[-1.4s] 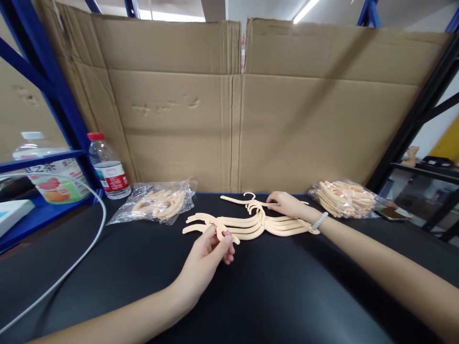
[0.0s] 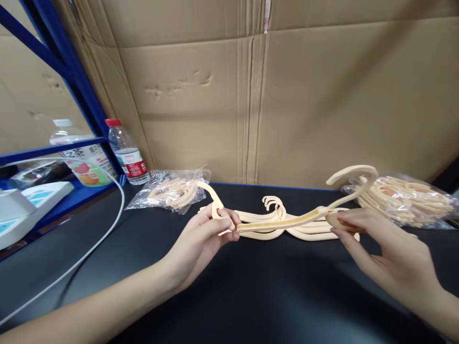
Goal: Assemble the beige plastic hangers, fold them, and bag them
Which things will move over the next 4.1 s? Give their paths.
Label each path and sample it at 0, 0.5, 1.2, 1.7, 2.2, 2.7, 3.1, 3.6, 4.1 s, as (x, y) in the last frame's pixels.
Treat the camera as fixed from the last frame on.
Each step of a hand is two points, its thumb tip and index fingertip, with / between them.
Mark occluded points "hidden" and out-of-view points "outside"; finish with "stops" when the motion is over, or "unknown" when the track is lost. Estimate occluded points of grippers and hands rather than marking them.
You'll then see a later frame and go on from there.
beige folding plastic hanger: (320, 212) (320, 210) (317, 218) (314, 222) (318, 224) (314, 227) (308, 229) (303, 211) (294, 220)
small beige hanger end piece: (217, 203) (223, 197) (222, 212) (224, 213) (224, 215) (224, 216) (218, 217) (210, 226) (216, 247)
left hand: (234, 220)/(227, 226) (240, 222)/(235, 221) (241, 223)/(238, 225) (241, 224)/(237, 229) (242, 230)/(234, 232) (244, 236)/(231, 237) (242, 231)/(228, 234) (243, 229)/(234, 232) outside
right hand: (338, 228)/(332, 221) (338, 226)/(331, 218) (336, 228)/(331, 226) (333, 231)/(326, 226) (333, 232)/(329, 227) (330, 237)/(326, 233) (328, 245)/(322, 238) (322, 237)/(316, 224) (319, 238)/(312, 231)

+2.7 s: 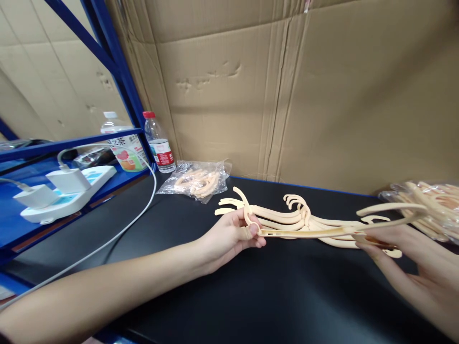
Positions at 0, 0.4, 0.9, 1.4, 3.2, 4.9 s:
beige folding plastic hanger: (349, 230) (341, 231) (334, 211) (320, 221) (301, 208) (301, 208)
small beige hanger end piece: (247, 207) (241, 207) (233, 216) (239, 236) (239, 236) hidden
left hand: (269, 229)/(254, 228) (267, 224)/(250, 225) (269, 221)/(256, 224) outside unknown
right hand: (366, 243)/(361, 239) (365, 251)/(357, 243) (355, 242)/(348, 228) (350, 243)/(342, 235) unknown

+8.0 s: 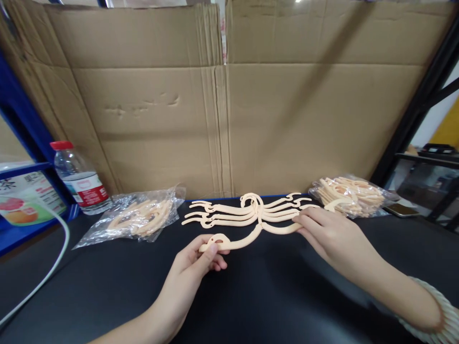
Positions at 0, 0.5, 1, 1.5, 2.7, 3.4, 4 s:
beige folding plastic hanger: (261, 226) (259, 229) (259, 230) (254, 219) (260, 247) (256, 283) (255, 289)
small beige hanger end piece: (217, 241) (214, 240) (213, 240) (209, 236) (210, 241) (228, 246) (247, 254)
left hand: (221, 241)/(225, 247) (218, 239)/(220, 243) (219, 238)/(221, 241) (213, 236)/(216, 238) (223, 247)/(217, 257) (232, 251)/(231, 250) (247, 273)/(241, 263)
right hand: (301, 226)/(297, 227) (305, 223)/(291, 218) (303, 221)/(292, 218) (299, 227)/(288, 228) (300, 225)/(291, 214) (277, 281)/(262, 270) (276, 326)/(247, 283)

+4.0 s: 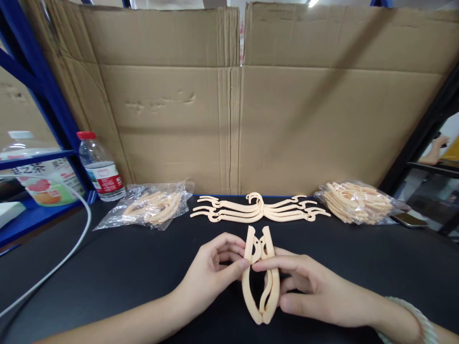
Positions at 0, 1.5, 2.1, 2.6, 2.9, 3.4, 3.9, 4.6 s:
beige folding plastic hanger: (261, 277) (252, 280) (251, 257) (251, 255) (249, 260) stops
beige folding plastic hanger: (263, 215) (263, 215) (263, 215) (263, 215) (269, 219) (284, 193) (271, 210) (267, 214)
small beige hanger end piece: (255, 246) (247, 252) (244, 237) (243, 235) (243, 237) (243, 237) hidden hidden
left hand: (254, 262)/(247, 254) (250, 329)/(248, 275) (243, 282)/(248, 255) (236, 263)/(242, 253) (233, 259)/(241, 251) (230, 246)/(233, 243) (224, 232)/(219, 213) (228, 238)/(233, 226)
right hand: (280, 309)/(254, 270) (279, 296)/(256, 272) (280, 286)/(258, 258) (301, 225)/(291, 218) (296, 226)/(295, 228) (306, 210)/(308, 208) (299, 225)/(292, 219) (299, 225)/(298, 225)

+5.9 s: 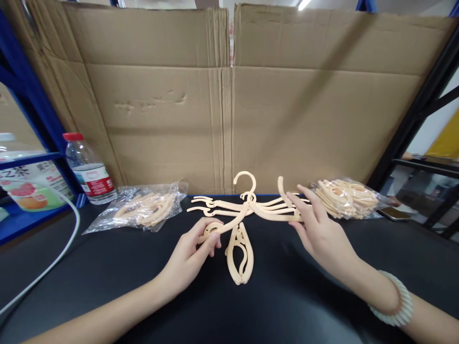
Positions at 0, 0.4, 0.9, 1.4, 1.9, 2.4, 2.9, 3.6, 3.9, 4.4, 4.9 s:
beige folding plastic hanger: (240, 256) (240, 256) (240, 256) (240, 256) (240, 256) (240, 256) (240, 256) (240, 256) (240, 256) (242, 255) (233, 247)
beige folding plastic hanger: (250, 206) (250, 208) (266, 249) (250, 214) (258, 263) (256, 275) (257, 276) (253, 283) (251, 278) (270, 254) (258, 249)
left hand: (220, 231)/(224, 229) (222, 232)/(223, 233) (224, 231)/(221, 240) (210, 219)/(207, 225) (226, 229)/(227, 231) (243, 253)/(240, 246) (247, 265)/(237, 250) (249, 260)/(238, 260) (246, 258)/(241, 254) (236, 292)/(257, 256) (249, 331)/(263, 268)
right hand: (297, 218)/(287, 196) (288, 219)/(279, 209) (285, 223)/(280, 221) (279, 253)/(272, 242) (293, 213)/(292, 224) (271, 267)/(262, 223) (268, 273)/(258, 275) (274, 292)/(254, 291) (272, 290)/(246, 282) (273, 252)/(267, 254) (274, 257)/(264, 255)

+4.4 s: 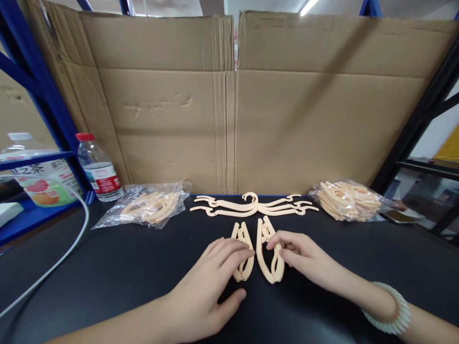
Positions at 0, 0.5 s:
beige folding plastic hanger: (243, 251) (235, 244)
beige folding plastic hanger: (270, 252) (260, 247)
left hand: (237, 288)/(258, 254) (249, 325)/(264, 266)

